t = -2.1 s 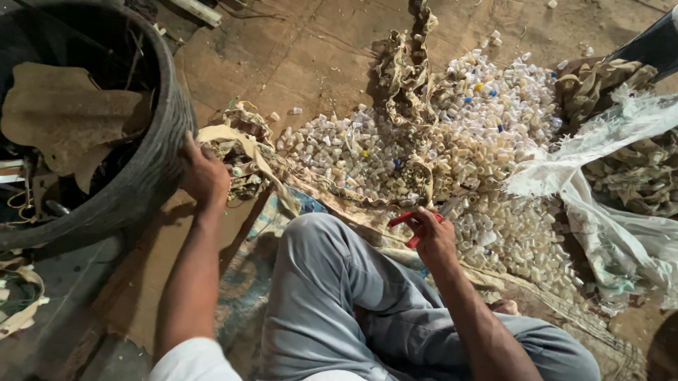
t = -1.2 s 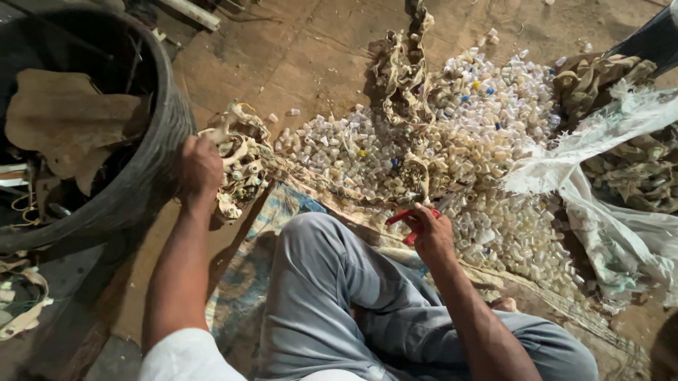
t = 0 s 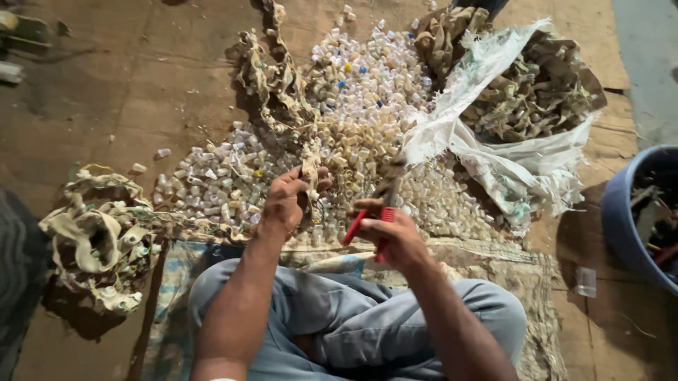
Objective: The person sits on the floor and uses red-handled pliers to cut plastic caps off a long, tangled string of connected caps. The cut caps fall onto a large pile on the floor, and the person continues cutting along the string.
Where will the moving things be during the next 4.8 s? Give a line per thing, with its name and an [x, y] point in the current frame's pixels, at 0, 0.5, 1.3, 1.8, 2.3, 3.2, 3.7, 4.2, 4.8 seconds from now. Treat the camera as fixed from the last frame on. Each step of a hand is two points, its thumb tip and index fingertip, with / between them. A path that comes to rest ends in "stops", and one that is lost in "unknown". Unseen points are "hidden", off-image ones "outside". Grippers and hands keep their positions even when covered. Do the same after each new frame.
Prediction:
red-handled pliers: [386, 206] [368, 206] [357, 207] [355, 207] [355, 209] [354, 212] [370, 201] [373, 184] [380, 182]
long beige strip with plastic caps: [290, 109] [287, 109] [293, 109] [292, 109] [292, 109] [292, 111] [292, 113] [299, 119] [296, 119]
left hand: [306, 184]/[320, 165] [306, 175]/[319, 158] [320, 174]/[318, 159] [323, 176]/[327, 163] [325, 181]/[324, 155] [315, 175]/[303, 151] [324, 193]/[331, 178] [342, 221]/[353, 207] [346, 200]/[334, 200]
right hand: [368, 225]/[362, 208] [362, 239]/[356, 235] [368, 233]/[364, 223] [368, 236]/[363, 221] [369, 229]/[368, 207] [347, 223]/[352, 232] [360, 212]/[359, 209] [358, 199]/[371, 177] [363, 200]/[379, 179]

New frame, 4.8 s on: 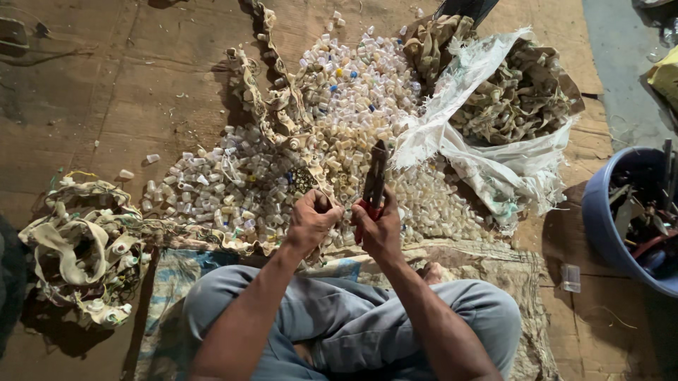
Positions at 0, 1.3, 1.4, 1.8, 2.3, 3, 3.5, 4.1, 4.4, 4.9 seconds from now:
red-handled pliers: [373, 190] [369, 208] [369, 208] [346, 219] [345, 219] [339, 225] [353, 223] [352, 214] [350, 210] [363, 196]
left hand: [340, 209]/[327, 210] [322, 190]/[321, 189] [322, 190]/[321, 189] [314, 183]/[313, 183] [316, 187]/[315, 189] [310, 195]/[313, 200] [311, 192]/[313, 192] [322, 204]/[314, 206] [318, 201]/[308, 210] [336, 230]/[324, 232]
right hand: [357, 209]/[372, 188] [356, 238]/[351, 209] [357, 242]/[352, 207] [348, 244]/[347, 239] [346, 242]/[344, 229] [337, 242]/[352, 253] [341, 228]/[344, 245] [348, 229]/[344, 227] [341, 232]/[345, 218] [345, 212]/[354, 200]

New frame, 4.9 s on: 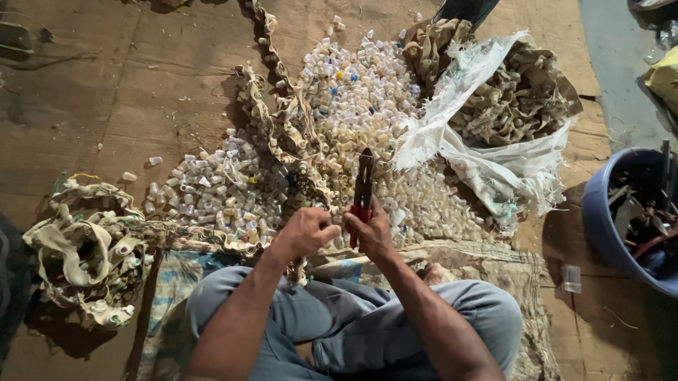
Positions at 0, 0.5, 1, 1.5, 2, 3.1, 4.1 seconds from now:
red-handled pliers: [362, 197] [359, 198] [365, 195] [368, 204] [358, 216] [340, 224] [341, 227]
left hand: [336, 231]/[323, 233] [333, 234]/[322, 235] [332, 218]/[333, 206] [334, 207]/[335, 203] [320, 199]/[321, 194] [305, 184]/[304, 182] [305, 193]/[310, 189]
right hand: [345, 214]/[353, 201] [342, 216]/[349, 204] [350, 209]/[358, 197] [358, 209]/[358, 204] [356, 232]/[357, 206] [353, 248]/[349, 247] [359, 251]/[342, 230]

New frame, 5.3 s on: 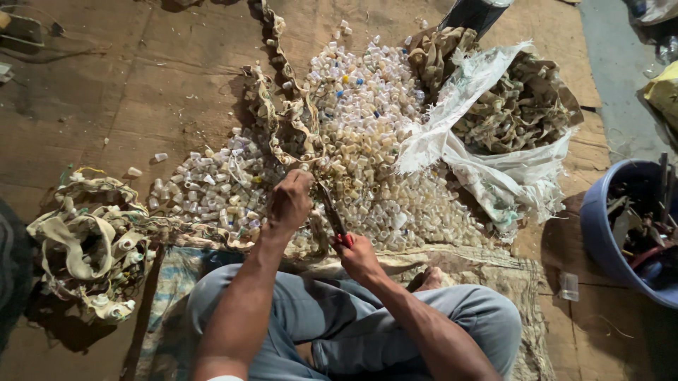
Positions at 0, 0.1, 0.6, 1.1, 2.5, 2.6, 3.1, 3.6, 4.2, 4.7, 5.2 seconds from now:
red-handled pliers: [336, 222] [339, 219] [342, 223] [349, 236] [368, 196] [372, 193] [375, 195] [373, 196] [375, 210] [371, 211] [356, 215]
long beige strip with plastic caps: [296, 142] [294, 142] [293, 145] [282, 136] [296, 151] [298, 150] [299, 152] [300, 154] [294, 146] [293, 143] [291, 141]
left hand: [304, 182]/[309, 174] [307, 184]/[310, 178] [312, 180]/[311, 182] [296, 165]/[282, 179] [333, 208]/[330, 207] [342, 211]/[337, 211] [342, 207]/[329, 200] [345, 215]/[343, 208] [330, 201]/[327, 196] [322, 197]/[320, 193] [316, 194]/[315, 189]
right hand: [334, 240]/[338, 248] [336, 237]/[342, 247] [335, 241]/[346, 253] [340, 244]/[344, 255] [348, 218]/[354, 215] [351, 213]/[356, 209] [356, 213]/[363, 206] [357, 216]/[361, 209] [371, 226]/[369, 223] [364, 240]/[360, 232] [356, 244]/[355, 237]

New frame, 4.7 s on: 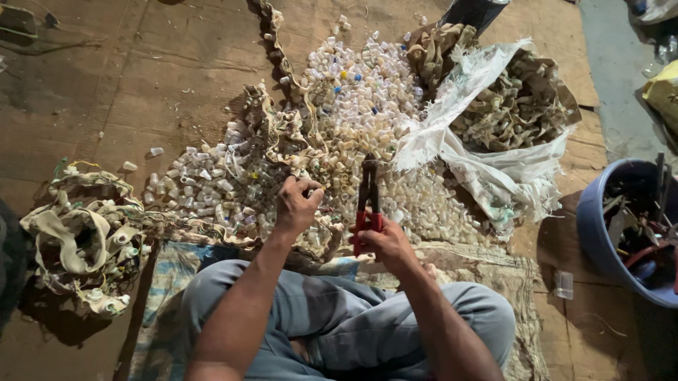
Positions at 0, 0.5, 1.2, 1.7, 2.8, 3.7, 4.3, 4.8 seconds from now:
red-handled pliers: [369, 205] [354, 210] [351, 218] [351, 218] [347, 219] [334, 225] [349, 225] [347, 222]
long beige strip with plastic caps: [291, 137] [290, 134] [291, 132] [292, 131] [292, 130] [293, 126] [282, 117] [279, 125]
left hand: [320, 191]/[318, 187] [314, 187]/[313, 183] [314, 185]/[313, 185] [317, 188]/[316, 183] [309, 174]/[295, 160] [322, 169]/[315, 181] [295, 161]/[285, 175] [299, 175]/[296, 171]
right hand: [361, 235]/[357, 227] [353, 238]/[352, 232] [365, 238]/[355, 216] [362, 237]/[357, 213] [342, 228]/[350, 237] [329, 238]/[339, 254] [343, 240]/[346, 248] [344, 247]/[339, 237]

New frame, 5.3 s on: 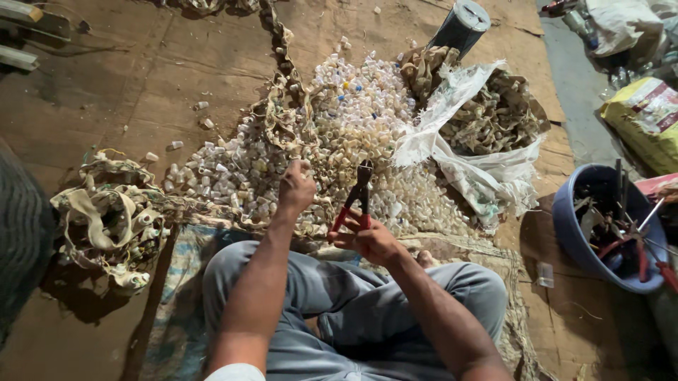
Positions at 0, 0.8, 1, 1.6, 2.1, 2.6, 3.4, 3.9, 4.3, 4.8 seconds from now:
red-handled pliers: [355, 204] [342, 148] [350, 150] [352, 161] [368, 157] [361, 185] [331, 212] [329, 211] [331, 212] [336, 209]
long beige strip with plastic caps: [289, 127] [300, 127] [311, 122] [292, 136] [282, 133] stops
left hand: [307, 179]/[305, 167] [316, 176]/[317, 167] [330, 177]/[328, 160] [318, 190]/[320, 173] [313, 182]/[309, 175] [316, 182]/[313, 174] [306, 176]/[304, 172] [301, 183]/[307, 180] [305, 178]/[307, 175] [288, 175]/[290, 176]
right hand: [358, 242]/[341, 210] [330, 161]/[338, 159] [340, 171]/[346, 160] [340, 175]/[345, 166] [357, 179]/[356, 178] [358, 214]/[350, 193] [338, 243]/[332, 206] [336, 236]/[331, 205] [327, 225]/[333, 239] [332, 226]/[330, 222]

